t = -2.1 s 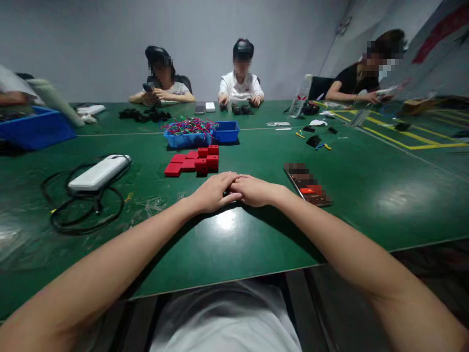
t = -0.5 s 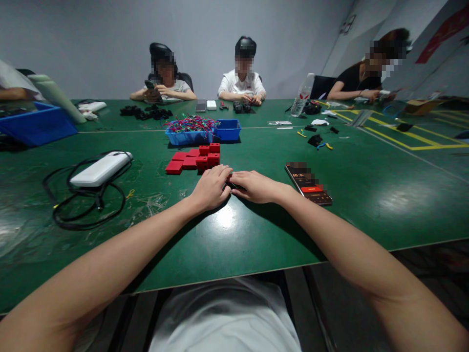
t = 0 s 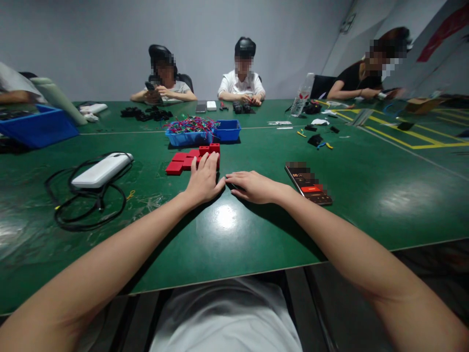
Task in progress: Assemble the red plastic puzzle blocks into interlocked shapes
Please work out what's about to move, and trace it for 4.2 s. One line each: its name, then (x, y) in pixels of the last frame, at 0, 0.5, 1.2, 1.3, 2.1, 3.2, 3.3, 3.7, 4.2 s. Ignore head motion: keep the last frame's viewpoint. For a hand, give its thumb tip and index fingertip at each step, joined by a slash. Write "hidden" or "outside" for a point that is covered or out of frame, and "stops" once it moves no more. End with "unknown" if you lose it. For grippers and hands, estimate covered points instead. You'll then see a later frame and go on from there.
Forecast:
red U-shaped plastic block: (215, 153) (216, 155) (232, 176) (233, 176) (237, 174) (235, 175) (235, 176) (236, 178) (236, 183)
left hand: (223, 177)/(220, 155) (227, 180)/(228, 164) (237, 190)/(244, 183) (237, 187)/(241, 178) (238, 190)/(240, 179) (232, 175)/(227, 183) (232, 176)/(227, 183) (232, 176)/(231, 182) (233, 180)/(236, 180)
right hand: (232, 192)/(225, 183) (240, 180)/(240, 180) (242, 182)/(239, 181) (242, 183)/(239, 181) (236, 172)/(235, 169) (234, 173)/(236, 170) (235, 174)/(236, 171) (236, 174)/(236, 172) (240, 177)/(245, 178)

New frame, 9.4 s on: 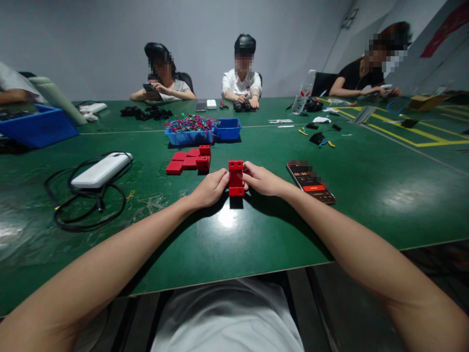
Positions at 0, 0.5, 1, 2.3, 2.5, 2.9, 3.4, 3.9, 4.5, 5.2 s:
left hand: (231, 174)/(229, 184) (231, 174)/(228, 184) (232, 175)/(231, 183) (227, 168)/(225, 171) (225, 167)/(222, 171) (236, 174)/(227, 168) (237, 177)/(227, 160) (234, 171)/(227, 165) (236, 175)/(226, 160) (241, 189)/(238, 165)
right hand: (235, 175)/(241, 177) (236, 175)/(240, 177) (236, 174)/(239, 176) (236, 165)/(232, 172) (233, 186)/(230, 172) (240, 160)/(239, 162) (243, 158)/(238, 164) (235, 171)/(237, 167) (236, 191)/(235, 177) (234, 195)/(230, 181)

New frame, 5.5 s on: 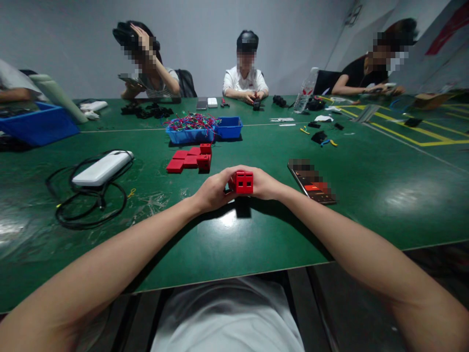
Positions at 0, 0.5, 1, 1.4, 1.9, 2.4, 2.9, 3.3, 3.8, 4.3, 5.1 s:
red U-shaped plastic block: (243, 182) (243, 180) (236, 173) (233, 171) (231, 170) (234, 168) (236, 168) (234, 165) (233, 165) (235, 169) (234, 177)
left hand: (240, 192)/(243, 170) (234, 190)/(241, 169) (239, 184)/(233, 163) (239, 176)/(226, 163) (239, 176)/(227, 156) (231, 168)/(228, 163) (239, 180)/(230, 160) (233, 168)/(226, 162) (230, 169)/(228, 169) (234, 176)/(230, 177) (231, 181)/(228, 177)
right hand: (233, 195)/(228, 178) (232, 194)/(227, 176) (234, 190)/(229, 177) (234, 192)/(228, 176) (237, 187)/(233, 171) (236, 162)/(238, 168) (241, 155)/(238, 167) (238, 161)/(237, 167) (234, 174)/(238, 163) (233, 183)/(236, 162) (230, 195)/(228, 170)

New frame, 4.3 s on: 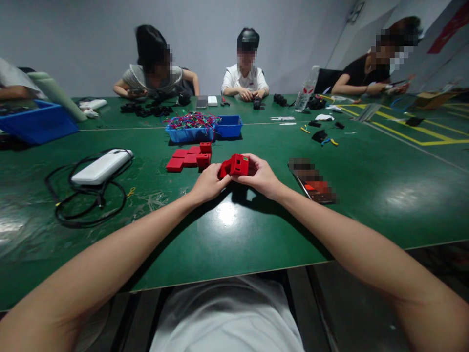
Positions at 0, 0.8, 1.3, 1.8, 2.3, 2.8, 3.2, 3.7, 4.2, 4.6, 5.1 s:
red U-shaped plastic block: (234, 166) (233, 174) (228, 172) (230, 169) (229, 175) (229, 174) (230, 172) (228, 171) (229, 170) (231, 169) (234, 169)
left hand: (233, 174)/(229, 175) (231, 179)/(227, 175) (226, 172)/(225, 161) (220, 165)/(225, 154) (230, 163)/(225, 160) (233, 172)/(230, 159) (233, 180)/(234, 159) (232, 177)/(228, 156) (229, 175)/(228, 150) (232, 173)/(227, 153) (233, 172)/(231, 151)
right hand: (233, 180)/(235, 159) (229, 192)/(228, 167) (230, 192)/(230, 155) (232, 186)/(233, 156) (231, 194)/(228, 175) (229, 197)/(230, 180) (229, 197)/(229, 182) (230, 190)/(233, 181) (235, 184)/(236, 178) (240, 179)/(238, 173) (241, 186)/(231, 168)

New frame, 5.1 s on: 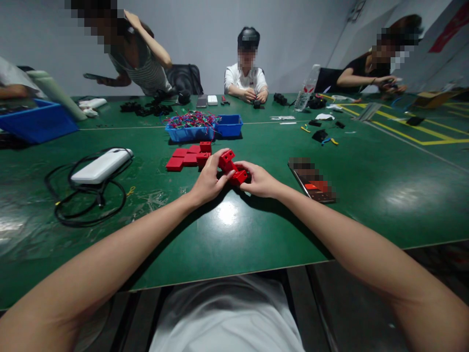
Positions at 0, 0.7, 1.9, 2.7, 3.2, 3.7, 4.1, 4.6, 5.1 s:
left hand: (232, 172)/(230, 151) (232, 175)/(227, 155) (229, 176)/(231, 161) (231, 177)/(236, 163) (229, 174)/(229, 158) (226, 170)/(224, 155) (227, 169)/(226, 158) stops
right hand: (240, 186)/(230, 168) (232, 183)/(228, 165) (233, 183)/(230, 171) (234, 183)/(231, 178) (232, 180)/(229, 176) (231, 175)/(231, 174) (231, 176)/(231, 173) (232, 185)/(230, 172) (228, 186)/(230, 174)

